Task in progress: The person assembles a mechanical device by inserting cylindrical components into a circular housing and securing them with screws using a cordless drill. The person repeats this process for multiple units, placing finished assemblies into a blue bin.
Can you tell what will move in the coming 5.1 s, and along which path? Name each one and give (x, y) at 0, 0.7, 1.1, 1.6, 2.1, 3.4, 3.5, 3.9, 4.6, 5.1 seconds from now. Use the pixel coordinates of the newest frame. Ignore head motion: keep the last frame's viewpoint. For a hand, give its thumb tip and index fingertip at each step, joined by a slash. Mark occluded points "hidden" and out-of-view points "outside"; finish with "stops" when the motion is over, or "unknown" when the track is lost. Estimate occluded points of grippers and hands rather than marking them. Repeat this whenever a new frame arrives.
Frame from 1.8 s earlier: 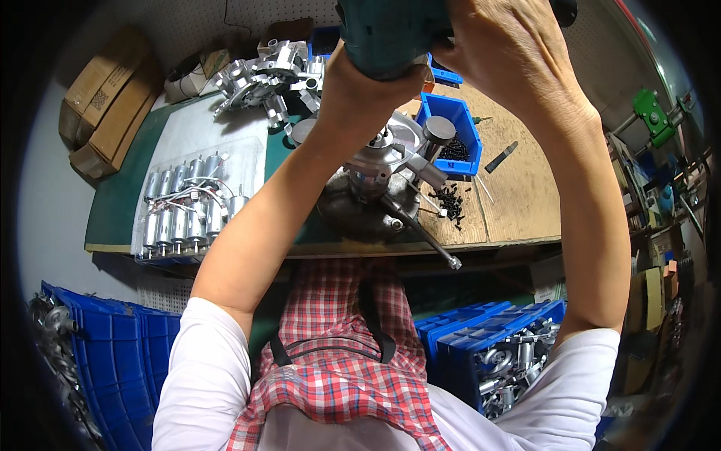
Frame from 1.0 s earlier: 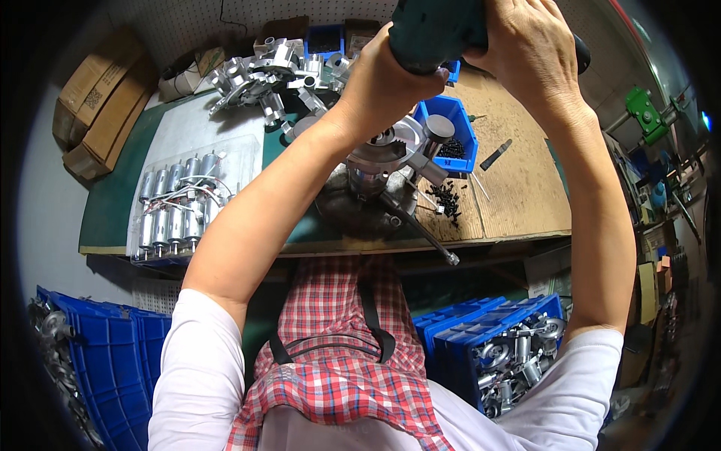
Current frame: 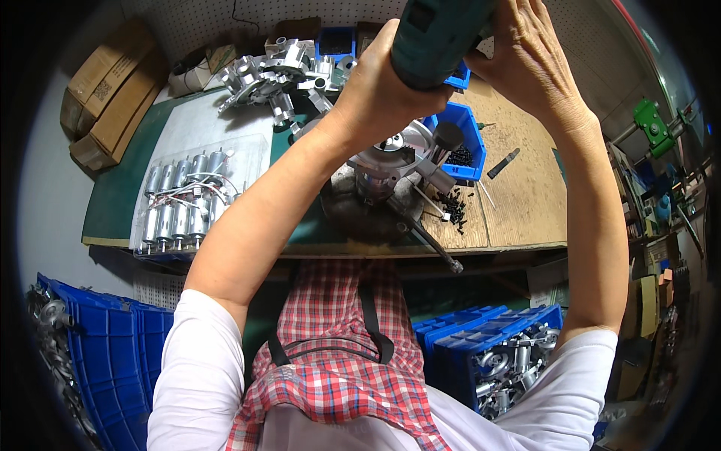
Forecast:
teal cordless drill: (439, 34) (431, 39) (432, 39) (422, 31) hidden (530, 200) stops
round metal housing with fitted motor: (390, 148) (390, 148) (390, 148) (390, 148) (390, 148) (384, 140) (386, 137) (388, 139) (383, 131) (476, 289)
left hand: (447, 98)/(428, 42) (438, 90)/(424, 78) (439, 88)/(423, 80) (442, 84)/(419, 50) (497, 58)/outside (376, 202)/(366, 168) (394, 196)/(386, 164) (390, 193)/(385, 172) (385, 177)/(384, 166) (419, 321)/(428, 283)
right hand: (472, 45)/outside (476, 39)/(489, 3) (481, 36)/(489, 4) (480, 35)/outside (542, 70)/(558, 19) (389, 176)/(381, 208) (376, 177)/(370, 205) (350, 180)/(341, 199) (347, 177)/(341, 203) (427, 309)/(453, 265)

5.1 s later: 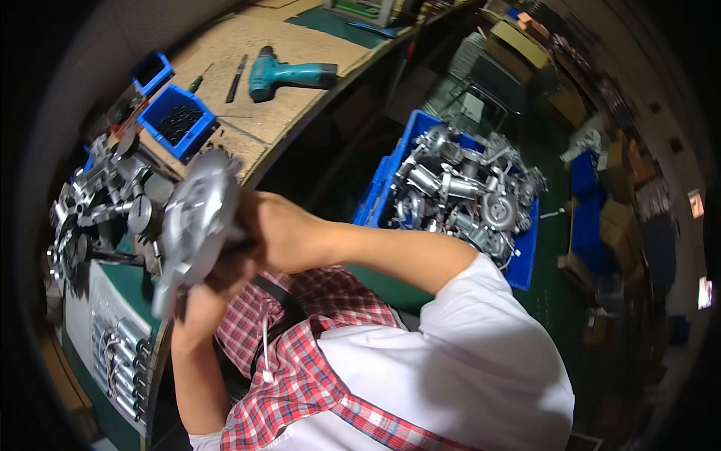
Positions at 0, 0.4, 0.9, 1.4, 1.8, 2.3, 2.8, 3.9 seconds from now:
round metal housing with fitted motor: (201, 220) (508, 122) (492, 133) hidden hidden hidden hidden hidden
silver cylindrical motor with wires: (130, 337) (130, 337) (130, 337) (130, 337) (130, 337) (134, 335) (94, 343) (257, 216)
round metal housing: (91, 172) (91, 172) (91, 172) (91, 172) (91, 172) (91, 172) (91, 172) (66, 153)
left hand: (247, 275)/(237, 236) (208, 310)/(193, 268) (176, 331)/(163, 302) (85, 338)/(80, 337) (112, 315)/(99, 315) (156, 342)/(121, 317) (131, 344)/(76, 325) (60, 188)/(49, 160)
right hand: (230, 263)/(212, 211) (485, 136)/(509, 137) (483, 141)/(504, 146) (374, 98)/(374, 86) (298, 147)/(294, 144) (259, 166)/(254, 162) (180, 252)/(170, 229) (272, 232)/(268, 198)

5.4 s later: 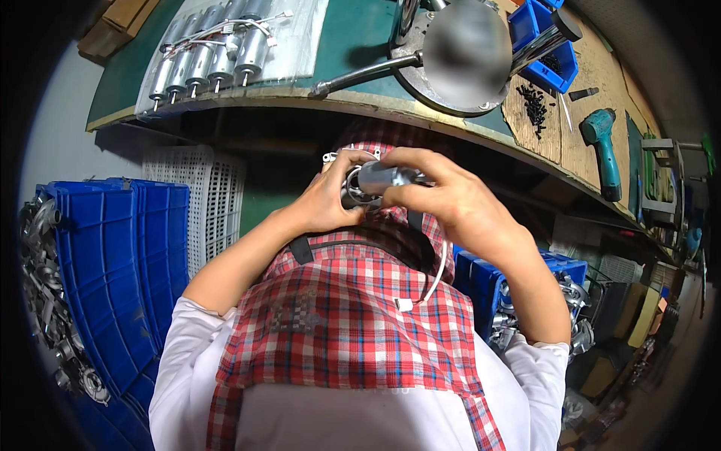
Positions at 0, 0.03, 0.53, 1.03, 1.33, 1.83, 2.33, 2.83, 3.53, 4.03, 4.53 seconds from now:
silver cylindrical motor with wires: (381, 178) (378, 181) (363, 192) (362, 184) (365, 185) (365, 180) (420, 170) (398, 189) (361, 162) (395, 169) (389, 185)
round metal housing: (353, 180) (353, 181) (355, 182) (362, 180) (363, 181) (362, 176) (417, 173) (396, 189) (359, 164) (389, 169) (383, 185)
small black screw: hidden hidden hidden hidden hidden hidden hidden hidden (536, 136) (422, 166) (415, 181)
left hand: (364, 210)/(367, 159) (365, 212)/(370, 161) (369, 209)/(372, 165) (369, 208)/(368, 161) (375, 214)/(371, 160) (360, 202)/(373, 146) (395, 188)/(388, 130) (404, 190)/(396, 140) (374, 152)/(359, 116) (397, 179)/(394, 137) (391, 190)/(396, 165)
right hand: (425, 205)/(390, 194) (420, 208)/(385, 198) (384, 218)/(376, 211) (378, 203)/(391, 193) (390, 202)/(398, 198) (355, 202)/(377, 181) (429, 173)/(418, 159) (411, 190)/(397, 178) (537, 141)/(542, 140) (436, 174)/(444, 164) (425, 184)/(438, 168)

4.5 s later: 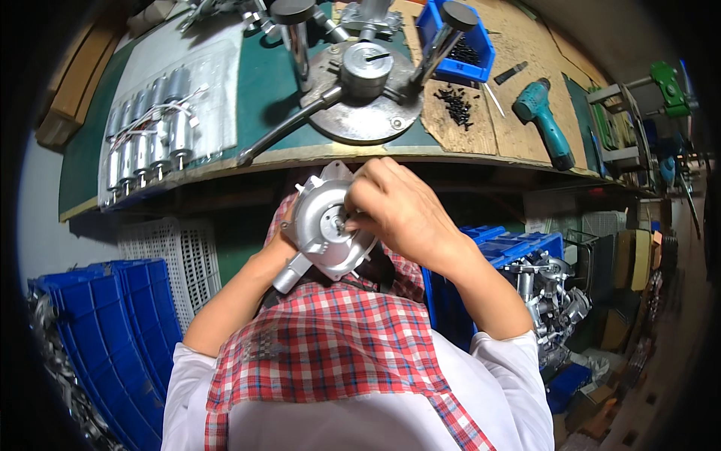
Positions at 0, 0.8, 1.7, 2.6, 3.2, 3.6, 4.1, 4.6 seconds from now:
teal cordless drill: (541, 117) (541, 117) (541, 117) (541, 117) (541, 117) (541, 117) (539, 108) (575, 115)
silver cylindrical motor with wires: (337, 223) (325, 212) (329, 190) (314, 200) (332, 199) (342, 203) (270, 229) (290, 239)
round metal housing: (333, 223) (325, 212) (323, 191) (314, 200) (327, 199) (336, 204) (269, 231) (287, 241)
small black screw: (346, 222) (335, 206) hidden (320, 190) (338, 189) (349, 194) (277, 223) (286, 227)
small black screw: hidden hidden (314, 194) (303, 198) (323, 199) (335, 201) (263, 227) (273, 230)
small black screw: hidden hidden hidden (466, 128) (336, 209) (345, 213) (273, 237) (282, 240)
left hand: (340, 227)/(339, 202) (332, 213)/(323, 185) (331, 210)/(317, 187) (320, 201)/(308, 175) (340, 221)/(319, 181) (340, 216)/(325, 180) (283, 225)/(284, 208) (285, 243)/(274, 217)
right hand: (357, 221)/(363, 204) (497, 94)/(501, 95) (323, 197)/(325, 186) (470, 129)/(471, 125) (344, 212)/(347, 208) (348, 211)/(370, 195) (538, 117)/(560, 114) (553, 125)/(552, 129)

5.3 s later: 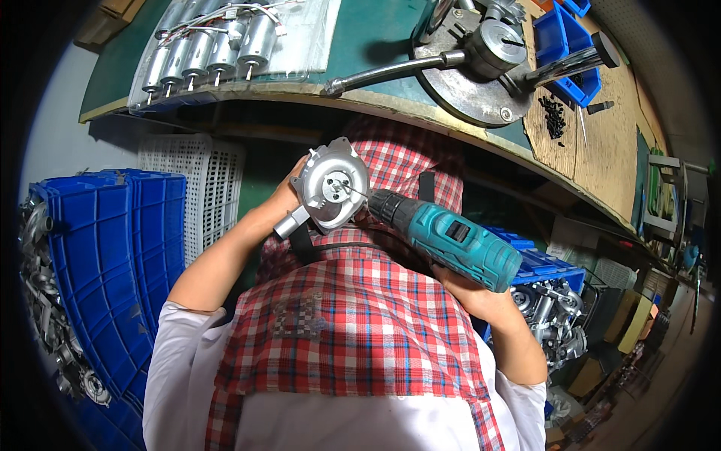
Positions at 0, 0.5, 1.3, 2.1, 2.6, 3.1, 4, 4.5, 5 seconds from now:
teal cordless drill: (456, 242) (452, 255) (465, 244) (463, 240) (464, 237) (463, 240) (475, 248) (461, 243) (449, 265)
small black screw: (330, 182) (341, 187) (338, 186) (341, 186) stops
left hand: (331, 181)/(330, 161) (336, 195)/(338, 165) stops
right hand: (434, 271)/(438, 254) (437, 278)/(443, 230) (442, 275)/(445, 256) (440, 272)/(445, 243) (441, 271)/(444, 248) (439, 277)/(445, 245) (445, 276)/(450, 255) (436, 273)/(441, 250) (432, 280)/(440, 234)

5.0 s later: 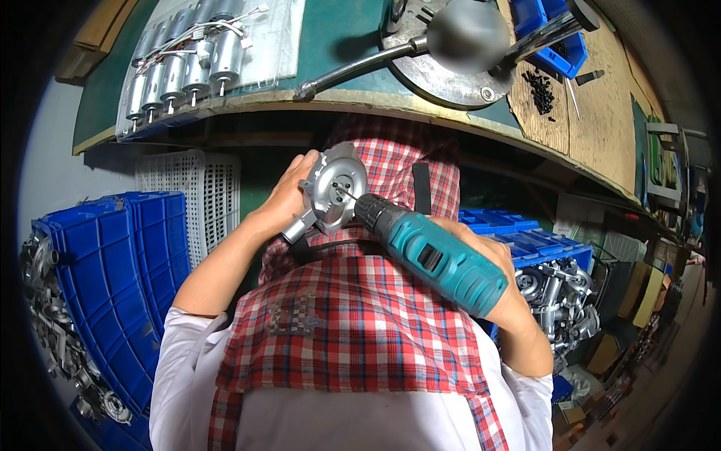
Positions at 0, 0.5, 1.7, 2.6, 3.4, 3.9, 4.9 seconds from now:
teal cordless drill: (437, 259) (449, 232) (444, 245) (453, 230) (452, 231) (454, 227) (651, 187)
silver cylindrical motor with wires: (340, 189) (340, 191) (340, 187) (338, 186) (339, 188) (339, 188) (304, 192)
round metal housing: (337, 189) (336, 191) (337, 187) (336, 186) (337, 188) (336, 188) (301, 191)
left hand: (330, 194)/(330, 170) (330, 195)/(327, 170) (330, 187)/(332, 164) (329, 185)/(328, 163) (329, 189)/(331, 164) (330, 189)/(330, 164) (297, 185)/(295, 167)
right hand: (428, 273)/(431, 226) (430, 265)/(433, 240) (431, 272)/(434, 230) (438, 260)/(441, 238) (437, 260)/(441, 235) (438, 257)/(439, 234) (631, 182)/(644, 173)

